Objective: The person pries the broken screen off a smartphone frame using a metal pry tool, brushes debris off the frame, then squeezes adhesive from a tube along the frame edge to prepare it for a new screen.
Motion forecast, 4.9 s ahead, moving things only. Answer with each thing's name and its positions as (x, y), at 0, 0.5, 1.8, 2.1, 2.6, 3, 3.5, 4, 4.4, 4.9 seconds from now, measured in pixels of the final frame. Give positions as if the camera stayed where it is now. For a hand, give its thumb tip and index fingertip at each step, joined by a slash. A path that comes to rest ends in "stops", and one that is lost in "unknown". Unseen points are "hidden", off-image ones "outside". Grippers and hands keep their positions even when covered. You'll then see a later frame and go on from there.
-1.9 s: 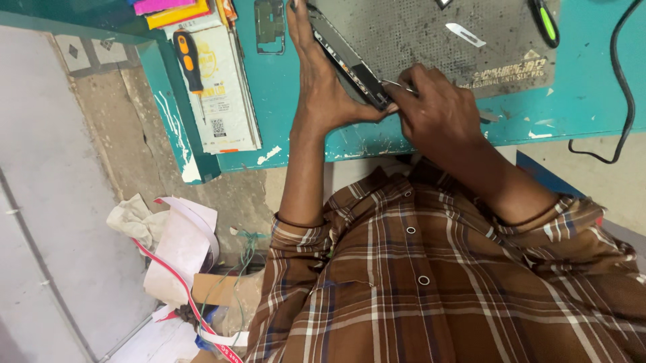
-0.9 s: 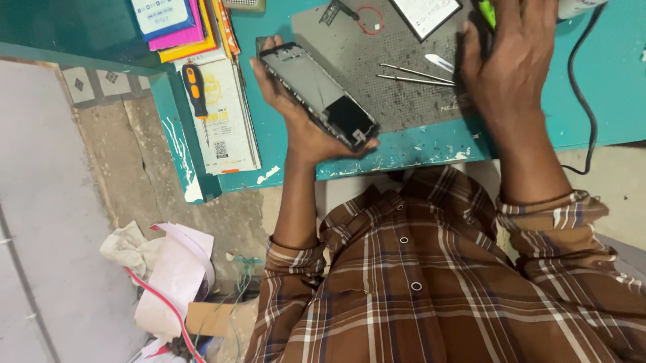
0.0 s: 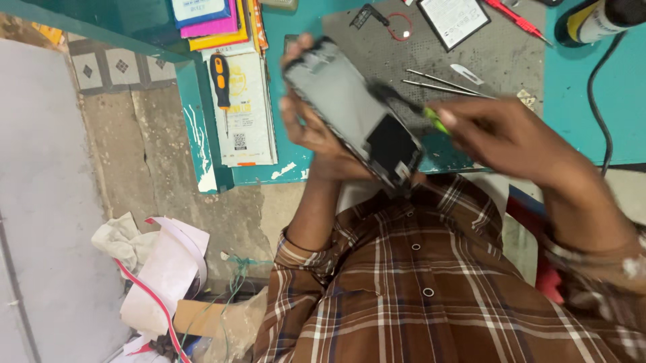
black and silver smartphone frame: (353, 115) (342, 107) (343, 105) (338, 95) (348, 101) (357, 100) (346, 80) (349, 88) (355, 95) (372, 111)
green and black toothbrush: (439, 122) (475, 111) (523, 45) stops
clear plastic spray bottle: hidden hidden hidden hidden hidden hidden hidden (538, 120) (552, 109) (549, 95)
left hand: (412, 166)/(273, 98) (408, 146)/(263, 102) (407, 147)/(315, 100) (318, 112)/(339, 44) (256, 111)/(378, 45) (255, 107)/(393, 34) (237, 90)/(380, 6) (258, 126)/outside (244, 135)/(375, 8) (278, 150)/(409, 13)
right hand: (449, 125)/(433, 129) (484, 117)/(465, 93) (480, 97)/(492, 80) (486, 104)/(502, 87) (555, 72)/(561, 69) unknown

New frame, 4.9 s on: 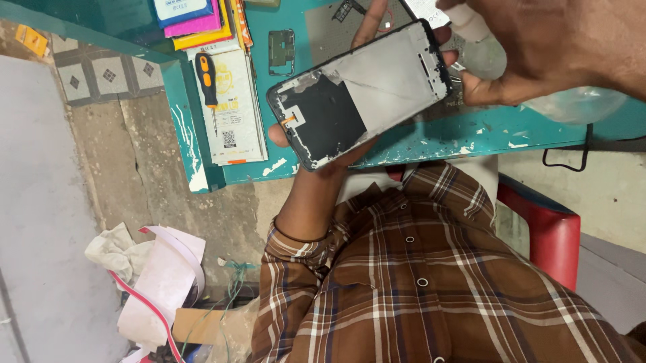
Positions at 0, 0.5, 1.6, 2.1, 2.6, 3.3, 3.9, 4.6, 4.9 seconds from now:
black and silver smartphone frame: (359, 94) (350, 83) (327, 95) (330, 88) (346, 137) (348, 139) (376, 132) (397, 139) (393, 140)
green and black toothbrush: (507, 25) (507, 25) (507, 25) (507, 25) (507, 25) (507, 25) (513, 12) (432, 71) (435, 75)
clear plastic spray bottle: (535, 76) (532, 68) (508, 148) (501, 174) hidden hidden hidden hidden hidden
left hand: (266, 134)/outside (293, 155)/(342, 2) (384, 128)/(240, 69) (294, 144)/(239, 64) (311, 125)/(362, 80) (271, 141)/(382, 80) (292, 124)/(419, 83) (332, 142)/(428, 103) (332, 146)/(424, 106)
right hand: (470, 82)/(464, 16) (461, 63)/(491, 1) (467, 150)/(460, 92) (463, 180)/(440, 124) (572, 44)/outside (537, 37)/outside (504, 36)/(498, 19) (377, 120)/(400, 88) (381, 120)/(404, 88)

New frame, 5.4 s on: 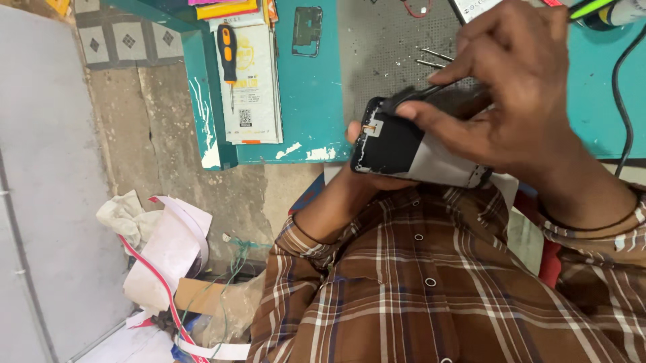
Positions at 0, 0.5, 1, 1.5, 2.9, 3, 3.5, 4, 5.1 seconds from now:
black and silver smartphone frame: (422, 144) (419, 121) (409, 97) (407, 97) (353, 88) (353, 89) (355, 93) (348, 88) (360, 79)
green and black toothbrush: (495, 63) (497, 67) (451, 98) (447, 103) (456, 132) (448, 123) (472, 80) (392, 176) (405, 175)
left hand: (353, 133)/(450, 96) (340, 134)/(430, 77) (330, 115)/(427, 23) (327, 117)/(418, 23) (311, 173)/(348, 34) (298, 190)/(345, 40) (307, 154)/(360, 35) (307, 158)/(334, 40) (329, 153)/(346, 17)
right hand: (412, 121)/(449, 85) (398, 124)/(442, 89) (362, 167)/(399, 129) (364, 170)/(400, 132) (442, 136)/(451, 118) (446, 127)/(459, 108) (451, 95)/(440, 71) (394, 164)/(370, 159) (405, 189)/(395, 178)

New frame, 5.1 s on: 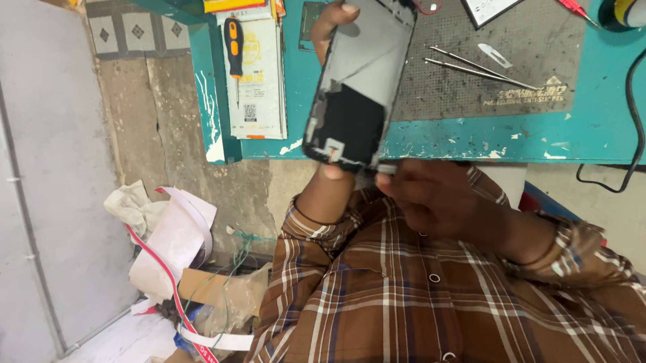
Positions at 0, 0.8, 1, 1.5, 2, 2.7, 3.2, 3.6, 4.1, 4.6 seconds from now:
black and silver smartphone frame: (361, 79) (366, 81) (358, 88) (372, 80) (377, 84) (387, 94) (385, 90) (376, 78) (399, 90) (402, 81)
green and black toothbrush: (406, 173) (407, 165) (460, 96) (496, 100) (405, 169) (524, 74) (496, 85) (490, 93) (483, 68) (444, 120)
left hand: (329, 151)/(350, 16) (328, 130)/(366, 37) (317, 145)/(366, 39) (383, 79)/(388, 19) (321, 178)/(372, 34) (420, 81)/outside (419, 81)/(399, 12) (330, 138)/(389, 34) (396, 93)/(422, 0) (369, 125)/outside
right hand: (406, 187)/(395, 176) (417, 147)/(407, 130) (439, 96)/(436, 71) (466, 102)/(467, 81) (399, 165)/(382, 150) (500, 48)/(505, 21) (472, 67)/(473, 35) (466, 74)/(465, 42) (462, 37)/(465, 14) (414, 111)/(404, 88)

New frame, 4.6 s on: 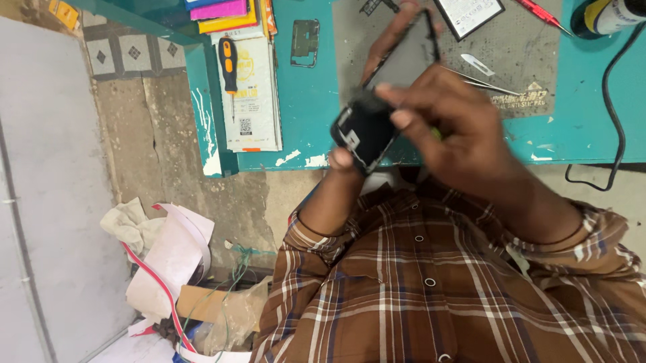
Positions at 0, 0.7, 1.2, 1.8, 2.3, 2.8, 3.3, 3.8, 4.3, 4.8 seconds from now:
black and silver smartphone frame: (389, 91) (394, 103) (392, 100) (411, 98) (426, 106) (427, 113) (438, 111) (442, 114) (441, 113) (427, 104)
green and black toothbrush: (429, 126) (462, 78) (464, 81) (429, 118) (549, 67) (468, 84) (508, 41) (457, 51) (460, 44) (503, 36)
left hand: (358, 134)/(402, 16) (343, 130)/(423, 26) (359, 109)/(423, 25) (358, 117)/(451, 32) (323, 94)/(447, 58) (340, 97)/(440, 85) (348, 91)/(439, 89) (369, 93)/(445, 88) (369, 97)/(457, 86) (346, 84)/(440, 75)
right hand: (401, 119)/(390, 97) (414, 83)/(419, 66) (419, 82)/(427, 67) (397, 108)/(402, 98) (479, 98)/(493, 86) (426, 106)/(436, 90) (450, 74)/(460, 50) (415, 88)/(412, 73) (432, 79)/(438, 60) (456, 78)/(468, 55)

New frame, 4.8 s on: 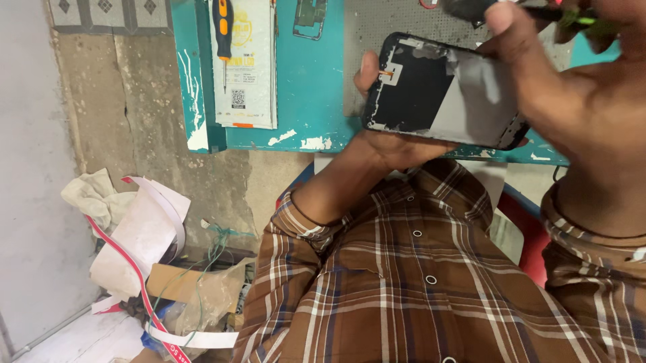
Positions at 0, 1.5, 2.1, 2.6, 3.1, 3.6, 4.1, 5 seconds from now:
black and silver smartphone frame: (449, 92) (416, 76) (417, 85) (411, 82) (412, 90) (410, 87) (407, 83) (393, 73)
green and black toothbrush: (567, 17) (632, 34) (584, 45) (604, 24) (578, 27) (596, 19) (596, 26) (540, 77)
left hand: (360, 60)/(468, 61) (296, 82)/outside (319, 118)/outside (315, 85)/outside (339, 64)/outside (352, 55)/outside (362, 59)/outside (278, 124)/outside
right hand: (500, 63)/(519, 37) (565, 62)/(576, 50) (543, 22)/(592, 20) (558, 25)/(577, 26) (524, 42)/(539, 28) (556, 30)/(581, 21) (544, 34)/(559, 34) (502, 45)/(510, 60)

